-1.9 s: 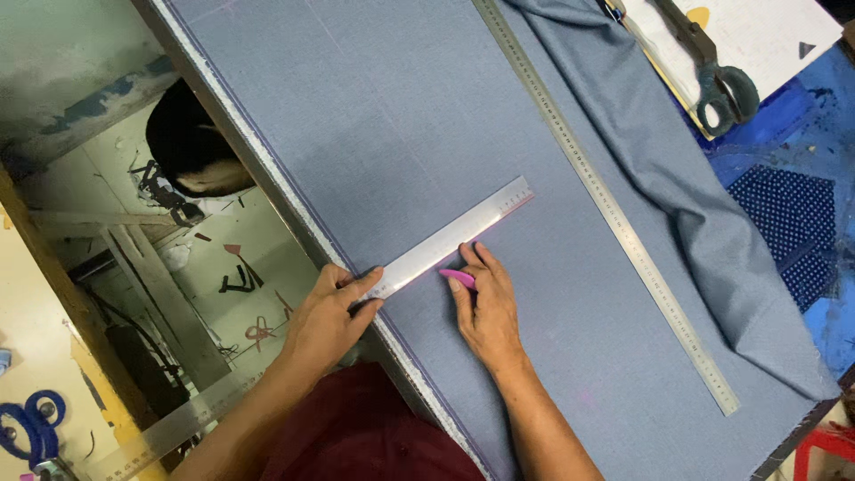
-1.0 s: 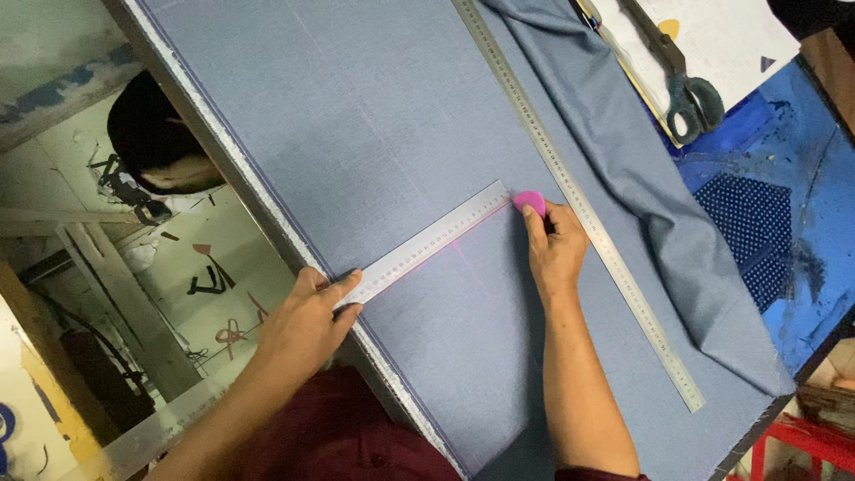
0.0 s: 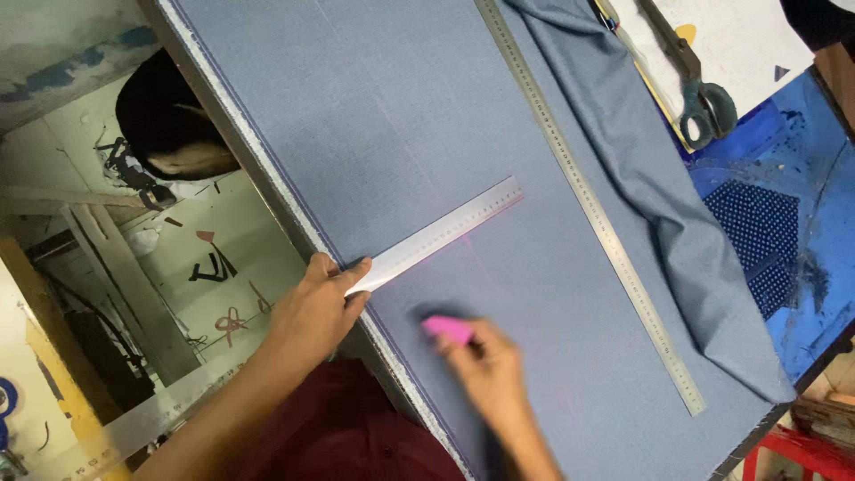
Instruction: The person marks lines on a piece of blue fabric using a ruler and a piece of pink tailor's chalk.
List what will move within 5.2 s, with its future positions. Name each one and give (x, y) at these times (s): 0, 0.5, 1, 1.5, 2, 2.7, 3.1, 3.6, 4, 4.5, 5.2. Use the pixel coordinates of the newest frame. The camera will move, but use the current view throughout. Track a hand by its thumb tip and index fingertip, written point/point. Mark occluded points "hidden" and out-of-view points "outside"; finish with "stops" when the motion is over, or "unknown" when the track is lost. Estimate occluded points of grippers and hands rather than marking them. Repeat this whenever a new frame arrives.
clear plastic ruler: (315, 313) (309, 313) (304, 315) (306, 313) (333, 259) (321, 265) (280, 181) (310, 128) (331, 119) (433, 115) (410, 62)
pink tailor's chalk: (448, 329) (380, 371) (415, 317) (406, 285) (406, 284) (454, 350) (417, 380) (426, 275) (489, 297) (564, 299) (558, 272)
left hand: (366, 299)/(367, 265) (365, 301)/(367, 267) (363, 299)/(366, 266) (362, 297)/(367, 264) (375, 260)/(355, 221) (383, 259)/(349, 207) (288, 110)/(286, 104) (210, 12)/outside outside outside outside
right hand: (443, 336)/(434, 324) (367, 392)/(374, 363) (406, 326)/(404, 311) (402, 287)/(408, 294) (401, 287)/(410, 295) (448, 360)/(450, 353) (417, 388)/(405, 380) (419, 278)/(417, 268) (475, 287)/(478, 293) (555, 298)/(556, 300) (551, 266)/(558, 266)

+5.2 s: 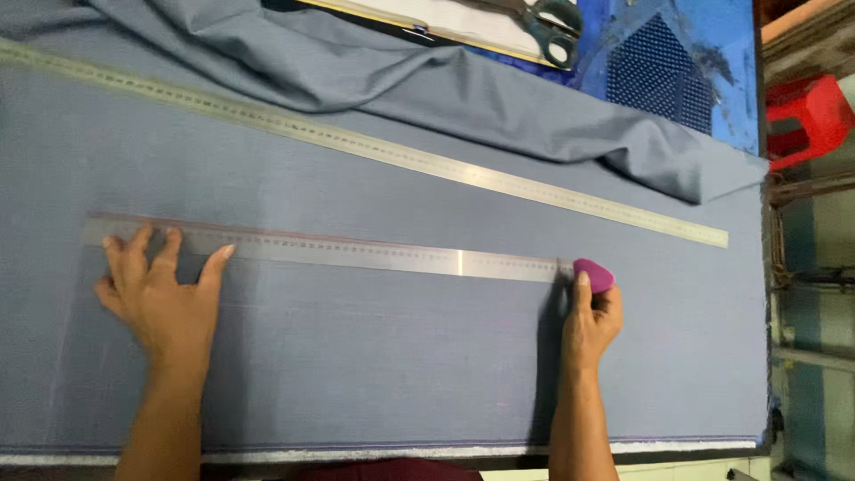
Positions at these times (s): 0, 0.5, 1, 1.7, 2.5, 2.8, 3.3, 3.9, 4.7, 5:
clear plastic ruler: (334, 251) (337, 245) (357, 249) (368, 249) (359, 248) (361, 252) (359, 252) (363, 247) (306, 246) (316, 242)
pink tailor's chalk: (593, 275) (591, 266) (571, 266) (506, 264) (484, 255) (290, 216) (297, 224) (408, 235) (511, 277) (513, 276)
left hand: (229, 251)/(174, 234) (234, 247)/(178, 229) (234, 247)/(190, 236) (226, 246)/(185, 227) (259, 251)/(184, 235) (257, 253)/(177, 231) (254, 250)/(178, 231) (257, 248)/(184, 230) (88, 212)/(82, 220) (299, 230)/(279, 235)
right hand: (585, 276)/(585, 268) (584, 268)/(584, 266) (562, 268)/(577, 265) (495, 268)/(504, 253) (478, 259)/(482, 251) (285, 226)/(290, 218) (301, 223)/(298, 221) (416, 235)/(411, 230) (514, 285)/(515, 273) (517, 285)/(514, 274)

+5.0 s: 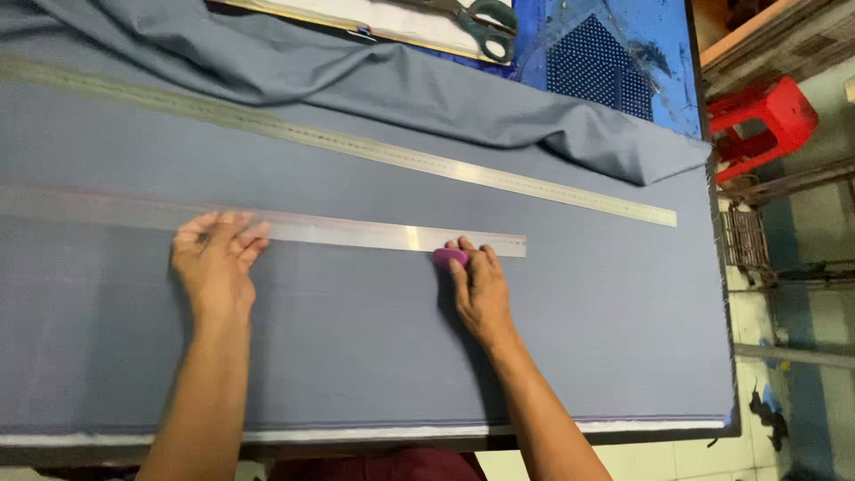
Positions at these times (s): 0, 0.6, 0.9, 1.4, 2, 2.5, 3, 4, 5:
clear plastic ruler: (247, 224) (405, 268) (429, 262) (433, 257) (410, 257) (403, 254) (401, 246) (335, 240) (421, 257)
pink tailor's chalk: (450, 257) (648, 219) (633, 214) (625, 213) (619, 216) (620, 218) (596, 218) (559, 220) (625, 217)
left hand: (233, 215)/(214, 221) (390, 268)/(373, 274) (393, 262)/(374, 271) (391, 257)/(371, 266) (391, 252)/(366, 258) (381, 250)/(358, 253) (394, 244)/(370, 245) (335, 236)/(310, 240) (403, 258)/(376, 262)
right hand: (453, 264)/(452, 255) (649, 225)/(646, 221) (634, 220)/(626, 212) (627, 218)/(616, 212) (619, 220)/(615, 216) (619, 222)/(616, 219) (595, 220)/(594, 218) (563, 221)/(564, 218) (621, 221)/(621, 217)

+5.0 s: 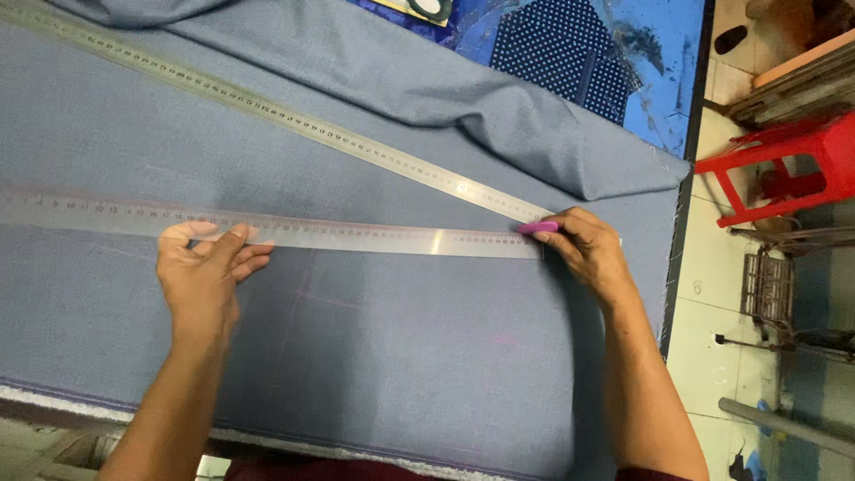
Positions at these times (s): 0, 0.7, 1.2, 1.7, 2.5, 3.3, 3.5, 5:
clear plastic ruler: (247, 228) (233, 223) (222, 219) (195, 212) (129, 194) (61, 176) outside outside
pink tailor's chalk: (537, 227) (523, 229) (495, 231) (462, 230) (392, 222) (322, 209) (328, 211) (111, 161)
left hand: (239, 227)/(208, 225) (240, 219)/(203, 215) (231, 220)/(197, 217) (212, 214)/(184, 213) (158, 199)/(135, 198) (95, 182)/(77, 183) (22, 162)/outside outside
right hand: (530, 232)/(533, 227) (516, 233)/(518, 228) (492, 233)/(496, 231) (458, 233)/(463, 230) (388, 225)/(394, 223) (320, 214)/(324, 209) (324, 214)/(328, 211) (109, 165)/(112, 162)

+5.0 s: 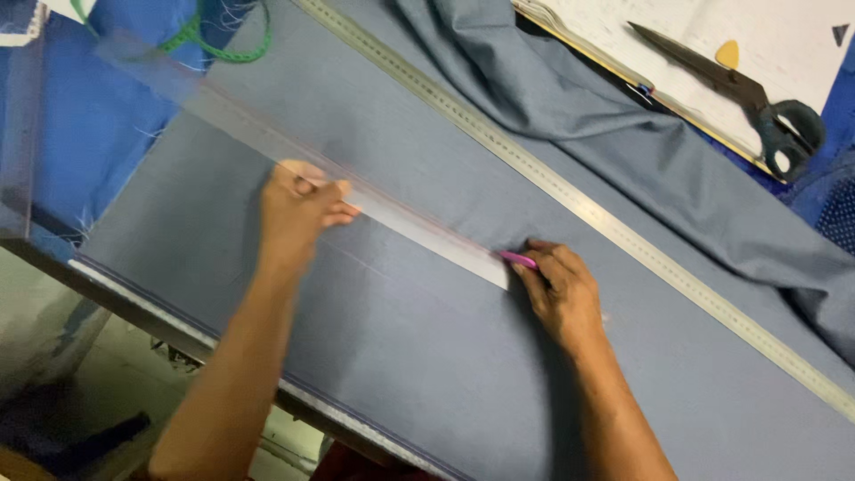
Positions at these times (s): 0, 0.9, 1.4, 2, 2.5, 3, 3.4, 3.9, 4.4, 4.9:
clear plastic ruler: (321, 176) (292, 160) (306, 163) (266, 202) (217, 305) (333, 401) (332, 376) (326, 385) (330, 381) (322, 354)
pink tailor's chalk: (518, 259) (428, 211) (405, 202) (270, 172) (427, 424) (540, 476) (520, 451) (528, 477) (537, 469) (546, 442)
left hand: (345, 186)/(324, 174) (291, 151)/(270, 143) (288, 144)/(265, 134) (233, 167)/(215, 149) (188, 291)/(177, 274) (293, 385)/(220, 367) (280, 333)/(237, 294) (308, 349)/(236, 293) stops
right hand: (515, 262)/(519, 261) (424, 214)/(429, 213) (401, 204)/(406, 201) (276, 182)/(282, 171) (423, 434)/(409, 414) outside/(531, 469) (513, 460)/(509, 449) outside/(515, 473) outside/(521, 460) (545, 454)/(534, 438)

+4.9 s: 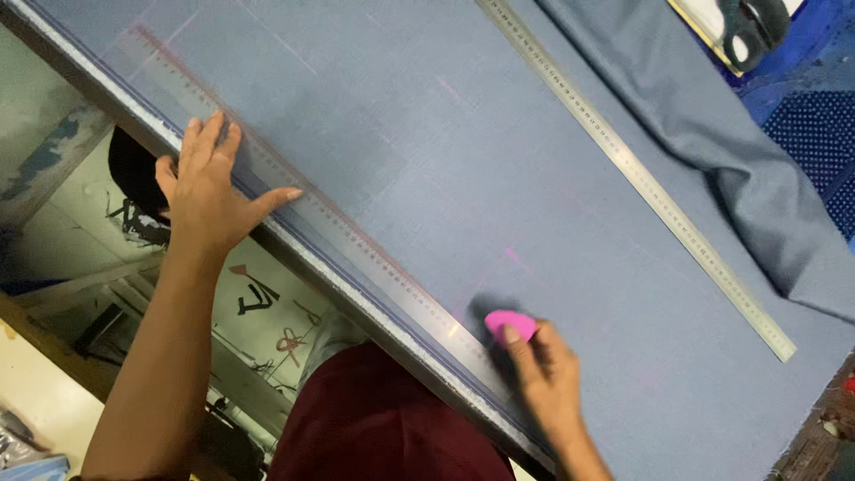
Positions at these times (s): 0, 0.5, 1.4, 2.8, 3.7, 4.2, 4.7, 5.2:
clear plastic ruler: (310, 211) (297, 203) (317, 219) (386, 305) outside outside (570, 475) outside
pink tailor's chalk: (510, 326) (278, 140) (366, 224) (595, 452) outside outside (739, 456) (697, 443)
left hand: (297, 194)/(236, 132) (298, 197)/(233, 127) (303, 193)/(243, 134) (247, 186)/(221, 169) outside outside/(503, 442) (595, 444)/(596, 423) (591, 434)/(586, 410)
right hand: (507, 334)/(499, 322) (273, 151)/(287, 120) (368, 238)/(358, 223) (593, 458)/(595, 453) outside outside (735, 461)/(738, 457) (697, 447)/(696, 437)

